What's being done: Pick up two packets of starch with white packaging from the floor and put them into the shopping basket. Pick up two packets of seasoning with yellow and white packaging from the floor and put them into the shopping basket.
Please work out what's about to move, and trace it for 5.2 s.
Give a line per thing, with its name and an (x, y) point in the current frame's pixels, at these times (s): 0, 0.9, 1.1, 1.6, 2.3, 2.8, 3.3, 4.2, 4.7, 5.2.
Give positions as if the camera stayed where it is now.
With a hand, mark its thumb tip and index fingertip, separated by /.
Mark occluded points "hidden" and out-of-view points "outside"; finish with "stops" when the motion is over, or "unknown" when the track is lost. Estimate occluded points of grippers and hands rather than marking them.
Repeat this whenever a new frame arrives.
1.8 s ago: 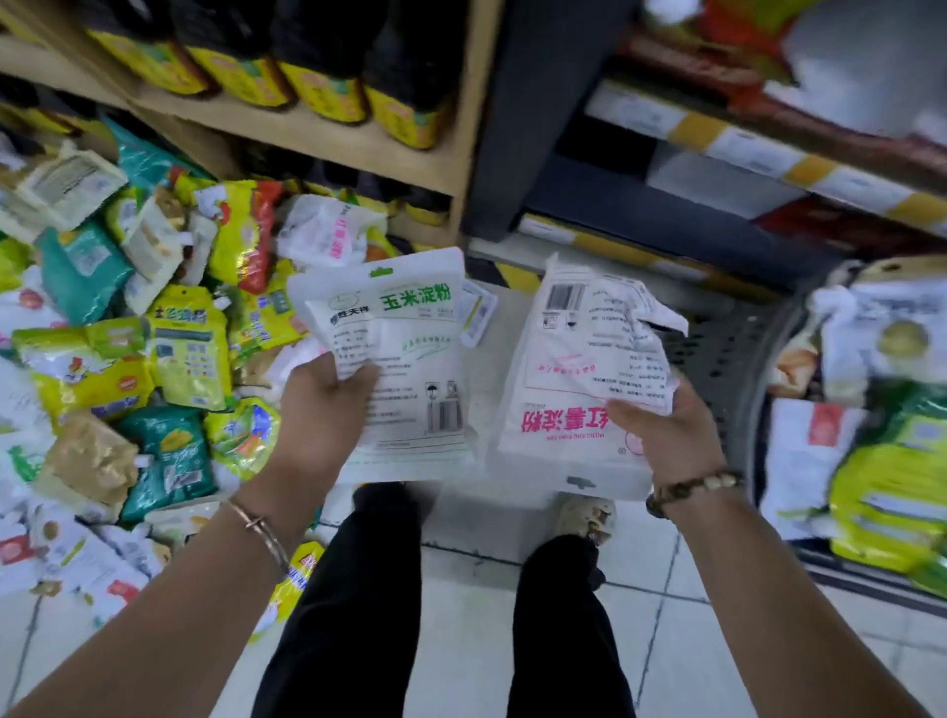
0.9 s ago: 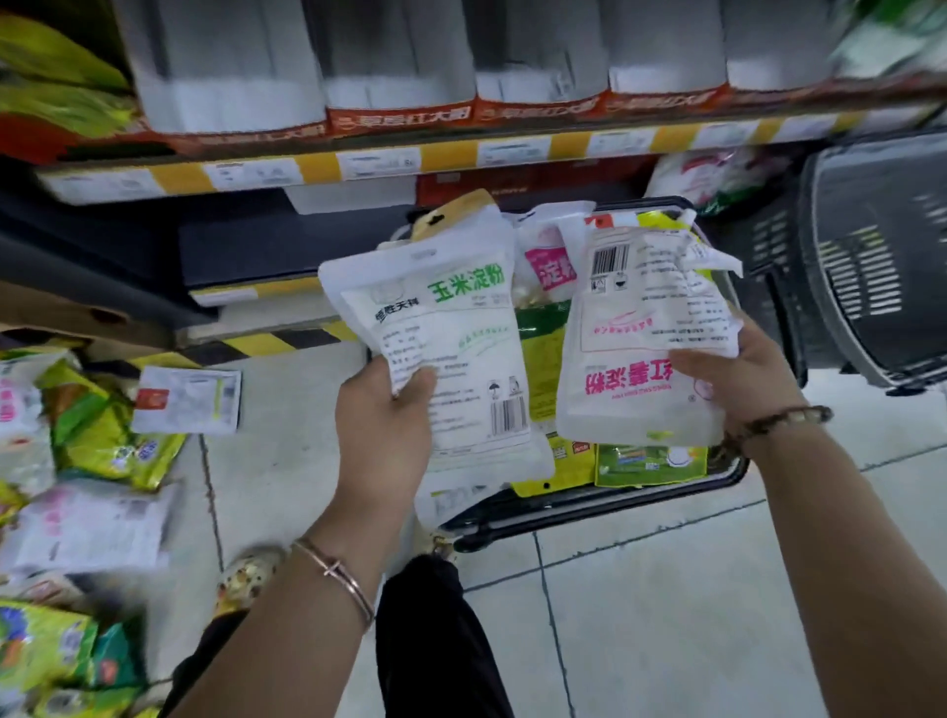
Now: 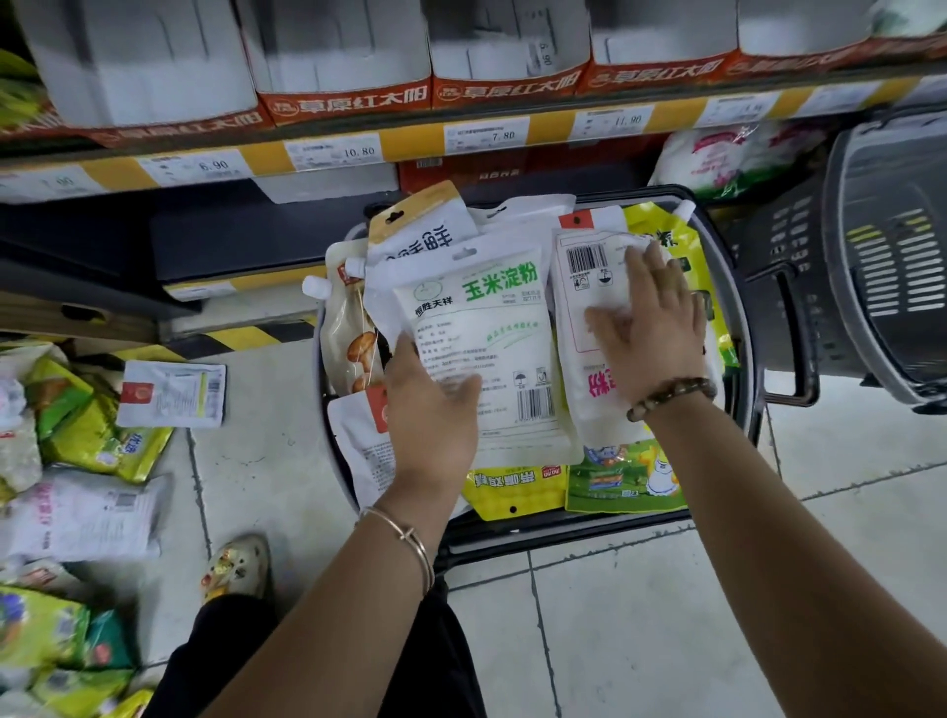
white starch packet with green lettering: (481, 352) (486, 345) (488, 349) (480, 309) stops
white starch packet with pink lettering: (624, 338) (620, 336) (617, 326) (613, 313) stops
yellow spouted seasoning pouch with blue patch: (37, 626) (37, 626) (37, 626) (37, 626) (37, 626) (37, 626) (37, 626) (51, 607) outside outside
white starch packet with pink lettering: (81, 518) (81, 518) (81, 518) (81, 518) (81, 518) (81, 518) (81, 518) (85, 518) (4, 572) outside
left hand: (470, 375)/(440, 338) (546, 348)/(517, 284) (520, 344)/(496, 286) (32, 523)/(55, 483) outside outside (26, 630)/(6, 647) (33, 614)/(50, 639) outside outside
right hand: (595, 307)/(633, 246) (571, 321)/(615, 269) (572, 322)/(608, 260) (178, 422)/(165, 356) outside outside (77, 522)/(85, 479) (102, 514)/(116, 498) (25, 554)/(34, 533) outside

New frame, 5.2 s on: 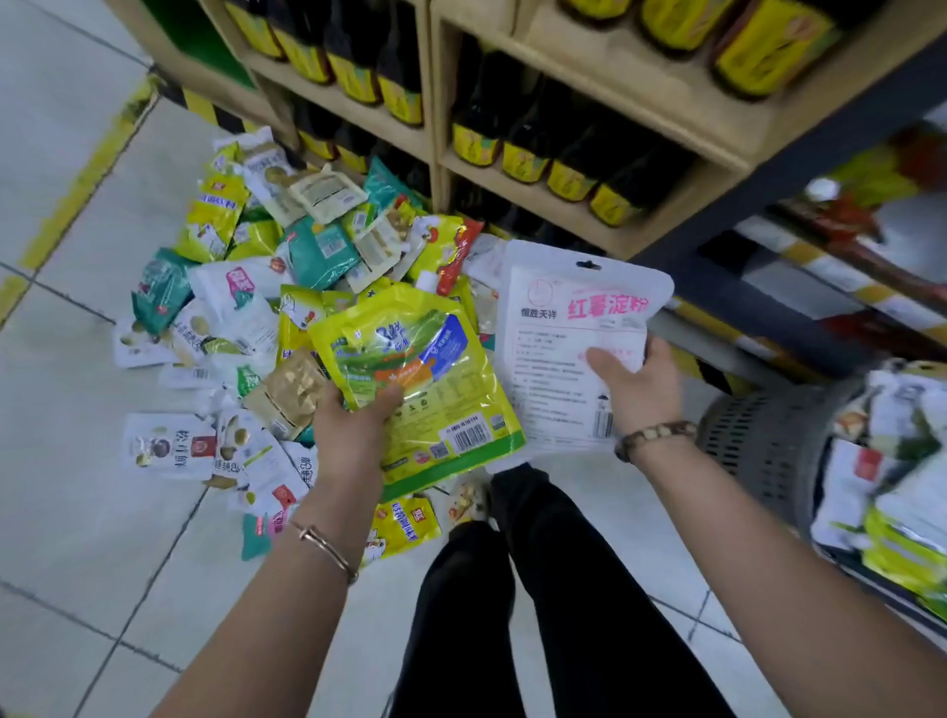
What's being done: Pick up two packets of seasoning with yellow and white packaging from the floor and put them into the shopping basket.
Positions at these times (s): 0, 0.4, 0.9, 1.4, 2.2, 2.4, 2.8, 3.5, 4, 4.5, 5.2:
yellow spouted seasoning pouch with blue patch: (417, 388) (577, 427) outside outside outside outside outside outside outside outside (944, 515)
white starch packet with pink lettering: (574, 348) (778, 420) outside outside outside outside (940, 559) (917, 560) outside stops
left hand: (399, 384)/(378, 369) (562, 408)/(453, 356) outside outside outside outside (944, 515)/(928, 465) outside/(942, 437) outside outside outside/(936, 463)
right hand: (589, 345)/(613, 335) (885, 449)/(914, 437) outside outside outside outside outside outside outside outside outside

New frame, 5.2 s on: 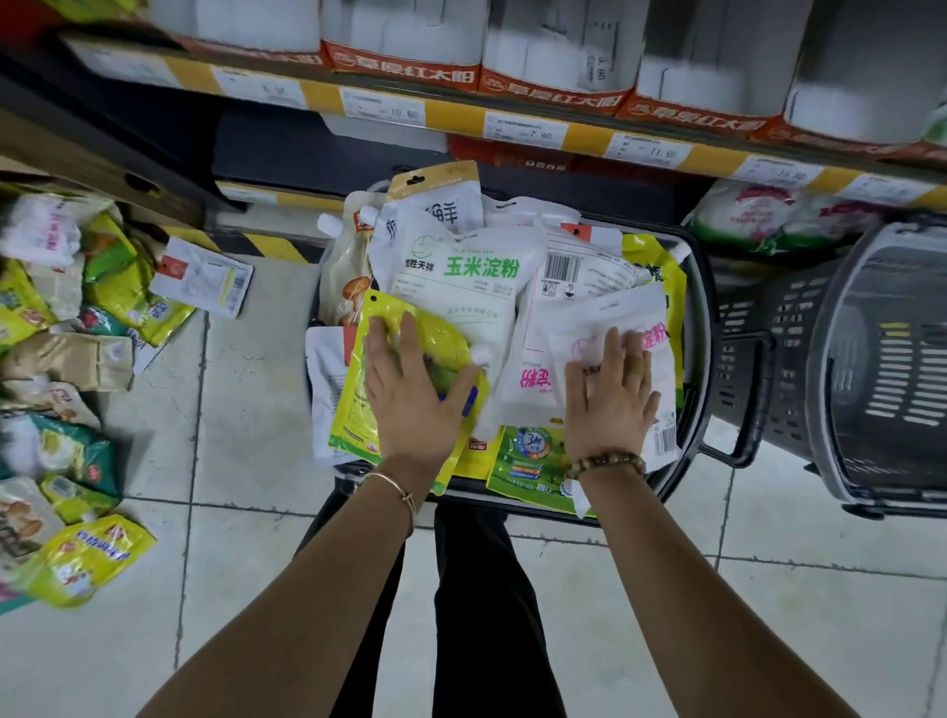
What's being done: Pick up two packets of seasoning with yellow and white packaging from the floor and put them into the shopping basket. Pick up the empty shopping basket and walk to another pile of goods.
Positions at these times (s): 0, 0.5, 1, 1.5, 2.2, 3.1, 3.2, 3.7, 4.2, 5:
white starch packet with pink lettering: (610, 382) (627, 377) (639, 371) (605, 372) (640, 387) stops
left hand: (466, 365)/(403, 319) (465, 378)/(388, 323) (432, 390)/(383, 328) (307, 489)/(263, 390) unknown
right hand: (572, 363)/(611, 330) (542, 374)/(574, 326) (542, 376)/(574, 326) (528, 481)/(598, 398) unknown

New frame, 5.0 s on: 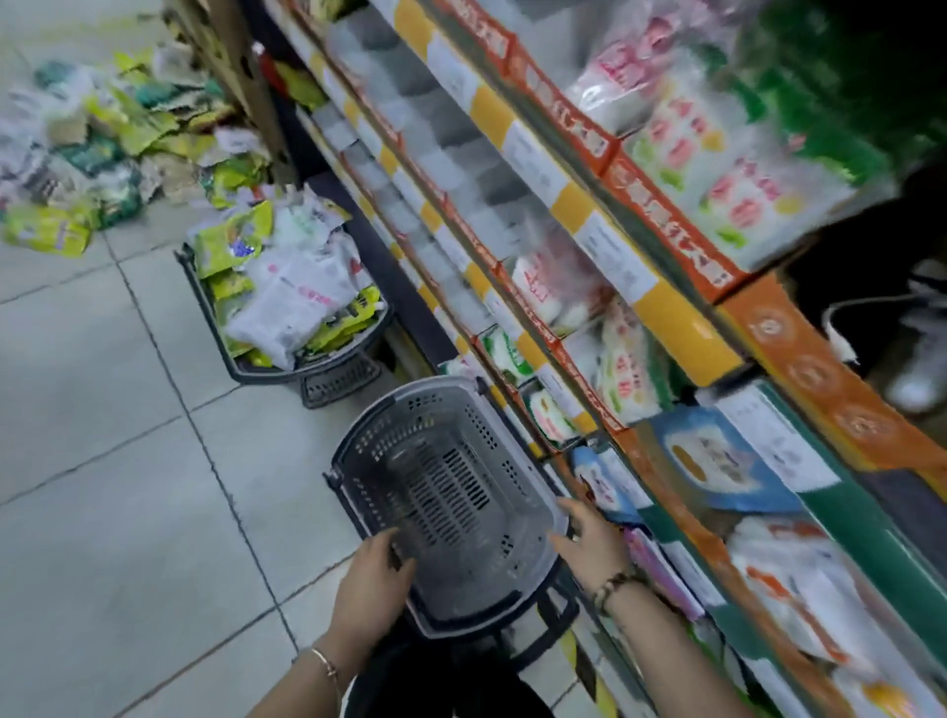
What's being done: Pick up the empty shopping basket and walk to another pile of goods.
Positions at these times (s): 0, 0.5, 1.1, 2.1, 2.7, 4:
grey plastic shopping basket: (448, 503) (450, 506) (440, 519) (242, 568) (18, 523) outside
left hand: (413, 559)/(404, 530) (394, 540)/(376, 538) (365, 558)/(350, 562) outside outside outside
right hand: (544, 525)/(550, 494) (522, 466)/(533, 454) (501, 458)/(515, 454) (310, 422)/(346, 454) (86, 351)/(132, 385) outside

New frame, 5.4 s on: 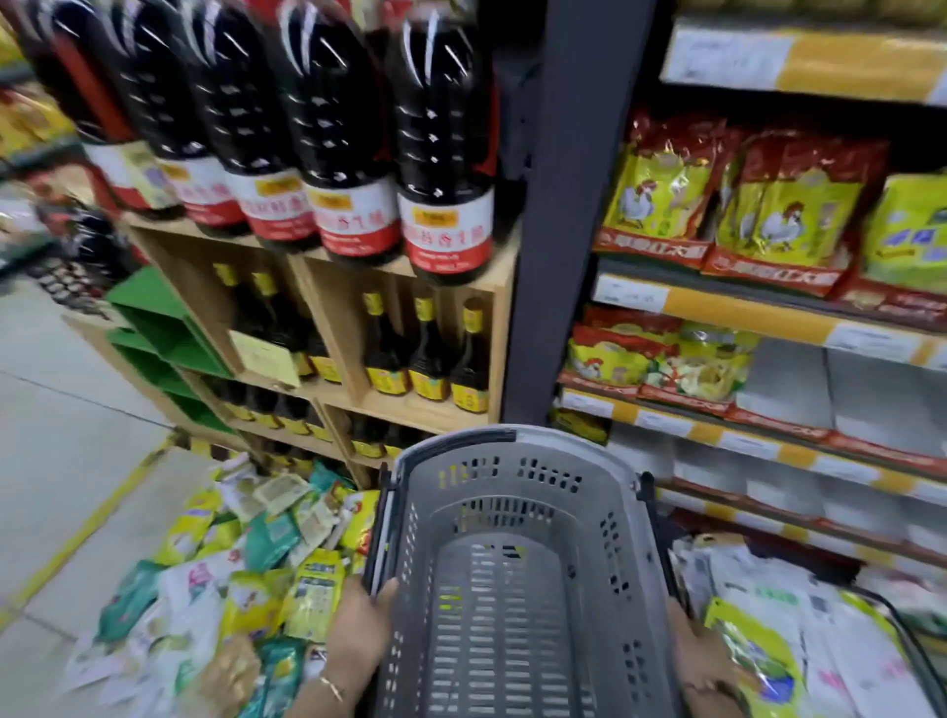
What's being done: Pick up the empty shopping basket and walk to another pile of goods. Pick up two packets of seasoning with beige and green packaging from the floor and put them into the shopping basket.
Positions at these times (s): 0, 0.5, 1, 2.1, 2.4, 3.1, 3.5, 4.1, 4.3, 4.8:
grey plastic shopping basket: hidden hidden hidden (537, 642) (707, 666) stops
green corn starch packet: hidden hidden (342, 698) (342, 698) (342, 698) (342, 698) (342, 698) (348, 709) (345, 709) (356, 666)

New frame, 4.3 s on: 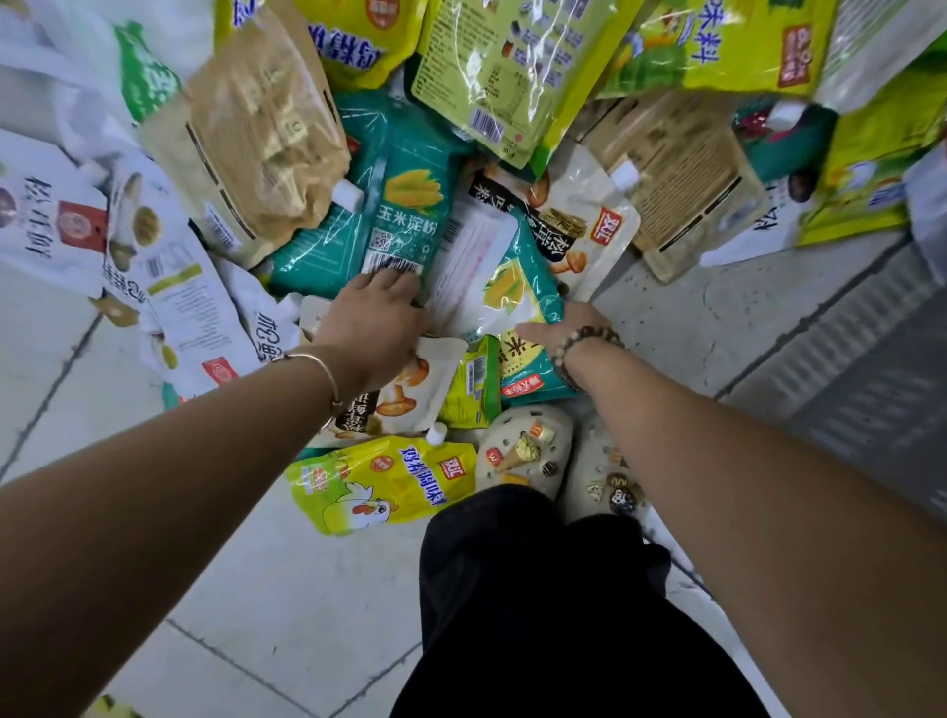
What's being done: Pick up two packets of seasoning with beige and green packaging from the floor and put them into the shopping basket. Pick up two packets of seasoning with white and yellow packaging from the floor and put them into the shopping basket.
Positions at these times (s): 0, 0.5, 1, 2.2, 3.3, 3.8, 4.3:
beige mushroom seasoning pouch: (385, 382) (399, 356) hidden outside outside outside outside
green corn starch packet: (518, 318) (641, 291) hidden outside outside outside outside
left hand: (424, 353)/(418, 319) (381, 316)/(353, 329) unknown
right hand: (513, 324)/(541, 313) (653, 312)/(656, 321) unknown

